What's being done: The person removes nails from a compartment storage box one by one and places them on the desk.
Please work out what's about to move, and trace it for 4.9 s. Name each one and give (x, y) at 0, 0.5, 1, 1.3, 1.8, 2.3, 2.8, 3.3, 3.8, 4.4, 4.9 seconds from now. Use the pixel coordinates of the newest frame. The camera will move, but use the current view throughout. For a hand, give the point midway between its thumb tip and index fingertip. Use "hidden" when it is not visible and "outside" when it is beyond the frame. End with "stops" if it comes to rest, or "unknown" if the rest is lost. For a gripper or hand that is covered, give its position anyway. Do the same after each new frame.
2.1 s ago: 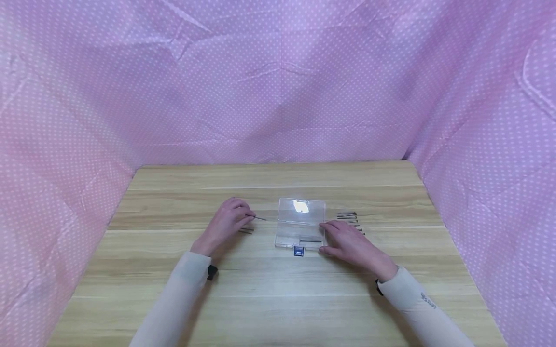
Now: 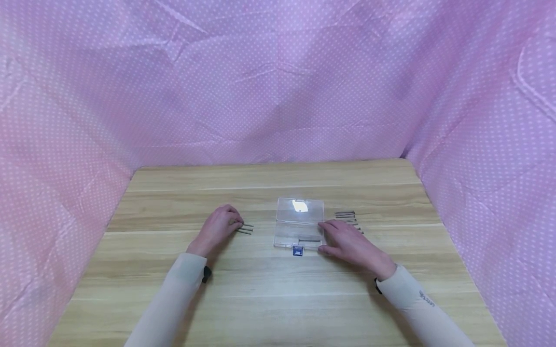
left hand: (238, 226) (245, 221) (258, 223) (265, 223) (282, 224) (293, 229) (296, 233) stops

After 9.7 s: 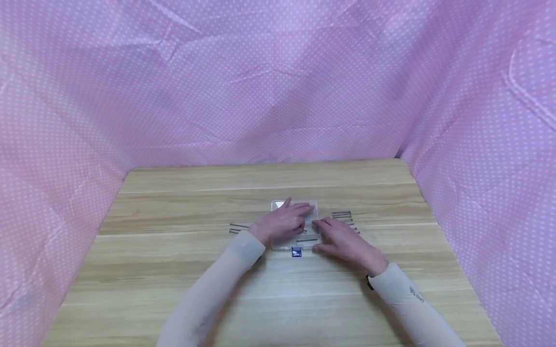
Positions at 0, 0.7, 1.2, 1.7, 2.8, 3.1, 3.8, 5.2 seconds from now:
dark metal nail: (299, 231) (299, 228) (297, 225) (294, 221) (287, 222) (280, 222) (267, 225) (241, 234)
left hand: (301, 231) (300, 231) (297, 228) (295, 224) (287, 223) (282, 225) (267, 227) (240, 238)

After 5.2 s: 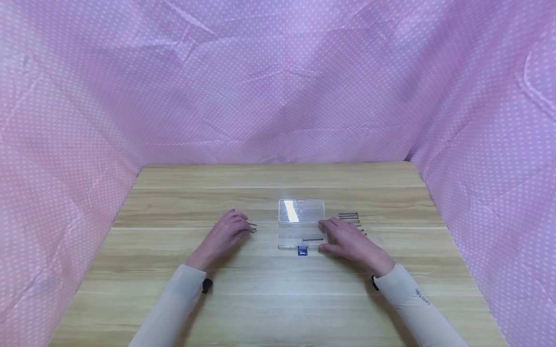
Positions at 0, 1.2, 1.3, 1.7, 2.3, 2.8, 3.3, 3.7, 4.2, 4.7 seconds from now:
left hand: (247, 234) (242, 237) (242, 238) (241, 238) (240, 237) (244, 236) (260, 237) (274, 239) (280, 238) (283, 238)

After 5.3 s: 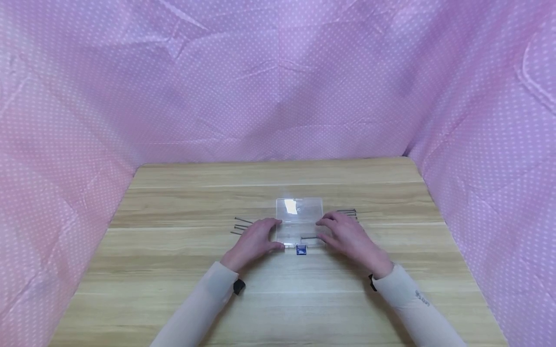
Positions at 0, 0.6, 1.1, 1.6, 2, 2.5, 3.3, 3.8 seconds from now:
dark metal nail: (311, 238) (311, 238) (311, 238) (311, 238) (311, 238) (313, 235) (319, 226) (328, 221)
right hand: (316, 233) (310, 244) (306, 244) (303, 244) (303, 244) (305, 242) (313, 232) (324, 226)

